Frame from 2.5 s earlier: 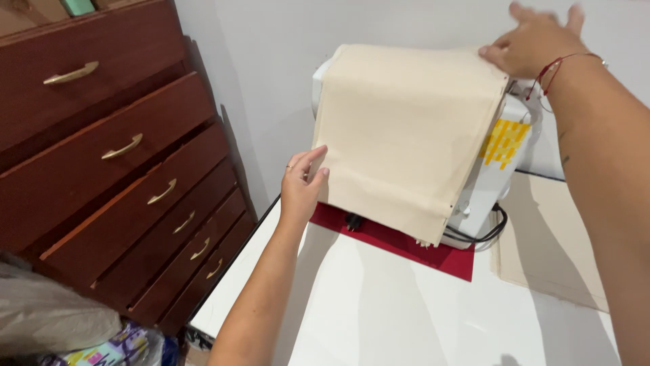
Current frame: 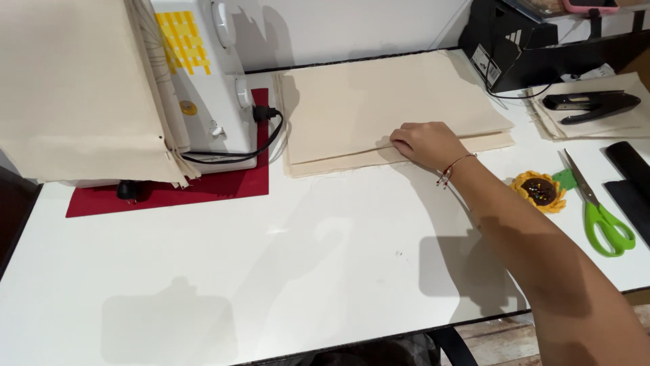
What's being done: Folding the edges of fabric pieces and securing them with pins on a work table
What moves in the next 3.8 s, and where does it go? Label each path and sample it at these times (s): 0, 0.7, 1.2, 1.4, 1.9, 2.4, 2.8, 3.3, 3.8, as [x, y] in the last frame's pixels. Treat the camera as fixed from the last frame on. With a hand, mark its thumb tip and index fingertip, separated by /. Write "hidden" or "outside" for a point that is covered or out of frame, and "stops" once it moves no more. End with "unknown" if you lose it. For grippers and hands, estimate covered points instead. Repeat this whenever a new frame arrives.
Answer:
cream fabric piece: [386, 105] [389, 104] [392, 106] [385, 178] [346, 236] [347, 240] [322, 243] [315, 242] [312, 244]
right hand: [398, 146]/[395, 142] [397, 147]/[394, 144] [391, 147]/[388, 145] [373, 230]/[363, 228] [352, 303]/[327, 302] [313, 335]/[306, 315] [249, 342]/[251, 327] [253, 327]/[261, 323] [250, 326]/[265, 324]

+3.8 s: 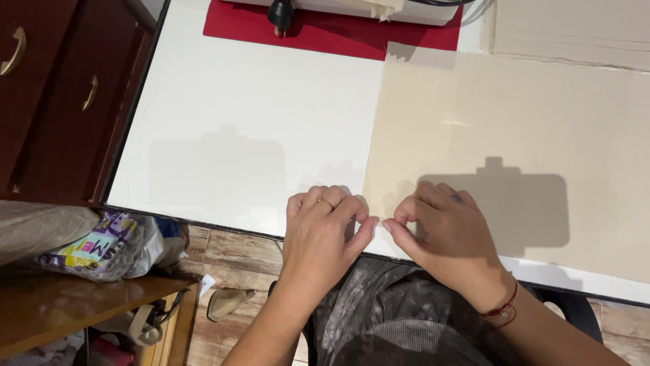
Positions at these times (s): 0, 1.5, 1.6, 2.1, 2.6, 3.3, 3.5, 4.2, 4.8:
cream fabric piece: [520, 158] [514, 160] [514, 161] [519, 162] [522, 163] [534, 162] [539, 162] [556, 162] [566, 166]
left hand: [375, 219]/[362, 222] [391, 267]/[374, 230] [395, 268]/[373, 230] [412, 290]/[386, 230] [423, 292]/[406, 234] [444, 298]/[422, 235] [446, 297]/[436, 237] [457, 294]/[455, 240] [475, 302]/[474, 244]
right hand: [389, 224]/[407, 228] [403, 232]/[418, 232] [407, 231]/[420, 232] [418, 238]/[428, 235] [427, 239]/[442, 237] [457, 246]/[463, 244] [459, 242]/[466, 241] [474, 244]/[486, 241] [491, 247]/[508, 249]

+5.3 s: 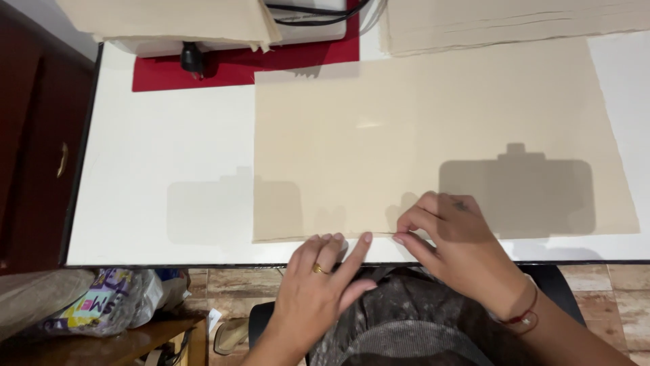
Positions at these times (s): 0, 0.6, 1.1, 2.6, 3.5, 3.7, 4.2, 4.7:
cream fabric piece: [432, 145] [416, 144] stops
left hand: [377, 285]/[367, 238] [375, 280]/[362, 234] [393, 283]/[373, 232] [431, 301]/[413, 231] [464, 312]/[436, 230] [469, 305]/[453, 230] [476, 292]/[459, 229] [498, 296]/[478, 230]
right hand: [401, 239]/[404, 233] [385, 236]/[396, 230] [406, 233]/[416, 229] [438, 231]/[449, 229] [474, 231]/[479, 228] [471, 230]/[484, 228] [490, 229]/[498, 227] [511, 230]/[516, 229]

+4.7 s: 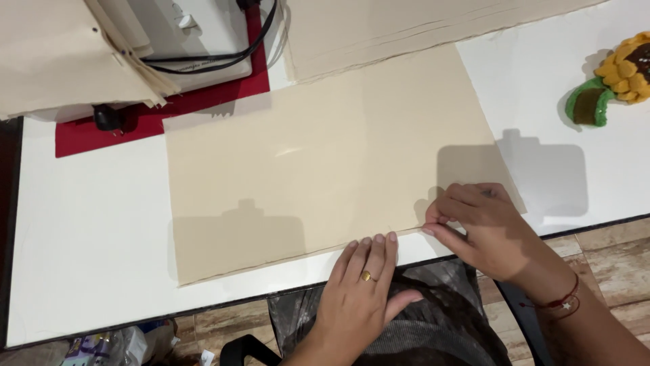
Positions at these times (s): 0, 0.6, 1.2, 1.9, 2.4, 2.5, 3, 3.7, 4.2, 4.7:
cream fabric piece: [330, 163] [327, 164] [328, 165] [327, 168] [323, 169] [322, 168] [325, 169] [325, 169] [329, 171] [317, 173]
left hand: [425, 293]/[394, 234] [435, 279]/[410, 231] [453, 286]/[428, 226] [467, 280]/[449, 224] [477, 275]/[461, 221] [481, 274]/[463, 220] [498, 274]/[479, 215] [512, 271]/[496, 210] [517, 270]/[502, 208] [507, 266]/[497, 209]
right hand: [428, 227]/[434, 225] [443, 223]/[447, 223] [467, 219]/[472, 223] [480, 219]/[488, 219] [478, 213]/[492, 214] [479, 214]/[495, 211] [496, 210]/[504, 208] [505, 209]/[514, 207] [527, 211]/[528, 204] [605, 152]/[606, 147]

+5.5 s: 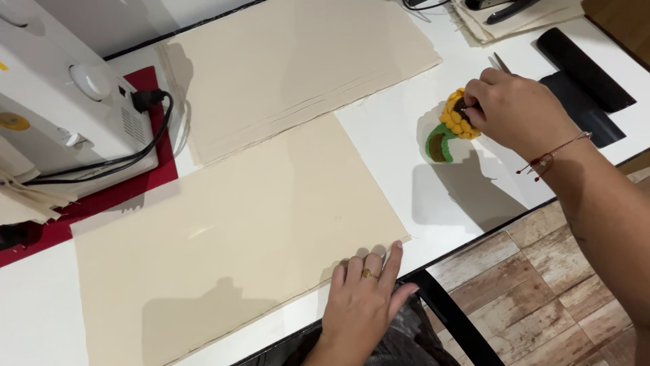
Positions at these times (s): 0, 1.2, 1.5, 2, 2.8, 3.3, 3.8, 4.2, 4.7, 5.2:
cream fabric piece: [234, 249] [234, 249] [234, 249] [234, 249] [234, 249] [234, 249] [234, 249] [234, 249] [202, 268] [210, 263]
orange-headed pin: hidden hidden hidden hidden [444, 101] [244, 248] [247, 245] [248, 243] stops
green-headed pin: hidden hidden hidden hidden [433, 107] [198, 277] [177, 289] stops
red-headed pin: hidden hidden hidden hidden [434, 107] [195, 279] [181, 285] stops
left hand: [417, 284]/[396, 243] [417, 285]/[396, 243] [417, 284]/[397, 244] [417, 283]/[397, 244] [419, 292]/[394, 244] outside outside outside outside outside
right hand: [469, 105]/[478, 101] [489, 113]/[485, 100] [496, 114]/[485, 101] [476, 112]/[472, 96] [446, 98]/[446, 99] [247, 237]/[254, 242] [262, 228]/[253, 207] [294, 250]/[260, 227] outside [186, 364]/[188, 352]

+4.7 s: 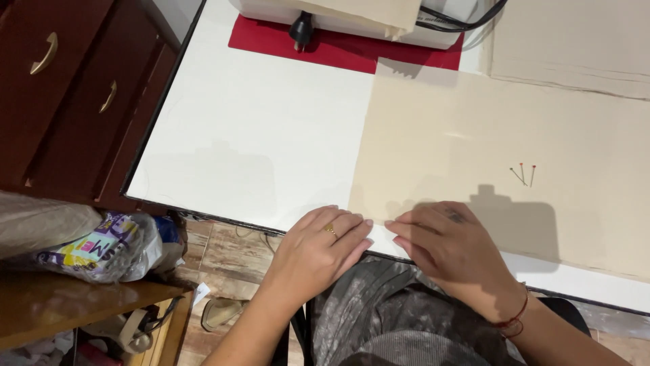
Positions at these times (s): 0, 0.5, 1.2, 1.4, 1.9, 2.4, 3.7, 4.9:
cream fabric piece: [513, 168] [503, 168] [502, 166] [503, 168] [503, 167] [504, 167] [513, 165] [529, 172]
orange-headed pin: [523, 173] [523, 173] [523, 173] [523, 173] [523, 173] [523, 173] [523, 173] [440, 215]
left hand: [371, 239]/[368, 225] [357, 215]/[364, 222] [370, 207]/[353, 208] [370, 208]/[350, 208] [363, 224]/[365, 217] [380, 254]/[366, 214] [391, 298]/[414, 222] [389, 296]/[420, 223]
right hand: [398, 240]/[386, 226] [386, 233]/[393, 224] [392, 216]/[403, 222] [391, 216]/[402, 222] [389, 217]/[402, 225] [387, 223]/[403, 222] [425, 228]/[448, 236] [457, 224]/[444, 213]

